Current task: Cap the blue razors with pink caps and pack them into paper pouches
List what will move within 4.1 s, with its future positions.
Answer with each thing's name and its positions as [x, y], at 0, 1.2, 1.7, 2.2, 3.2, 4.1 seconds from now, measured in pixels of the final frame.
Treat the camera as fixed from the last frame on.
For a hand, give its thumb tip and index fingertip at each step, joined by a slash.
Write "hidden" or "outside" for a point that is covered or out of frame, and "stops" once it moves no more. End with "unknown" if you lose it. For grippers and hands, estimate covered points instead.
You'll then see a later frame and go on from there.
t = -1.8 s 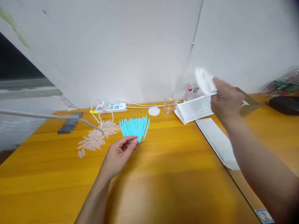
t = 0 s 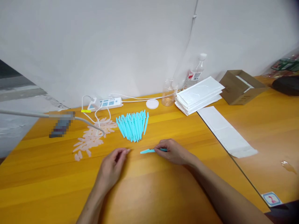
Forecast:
blue razor: hidden hidden [142, 127] [156, 133] [157, 147] [156, 149]
left hand: [126, 153]/[127, 151] [135, 150]/[137, 147] [90, 153]/[87, 154] unknown
right hand: [157, 150]/[158, 157] [152, 142]/[151, 142] [141, 126]/[142, 130] [158, 133]/[161, 138] [159, 146]/[161, 152] [159, 152]/[157, 153]

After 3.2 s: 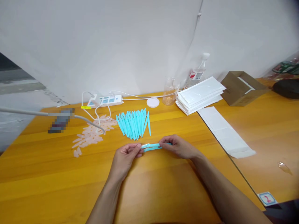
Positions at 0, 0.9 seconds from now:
left hand: [141, 146]/[141, 146] [144, 155]/[145, 151]
right hand: [159, 144]/[160, 150] [158, 150]/[156, 151]

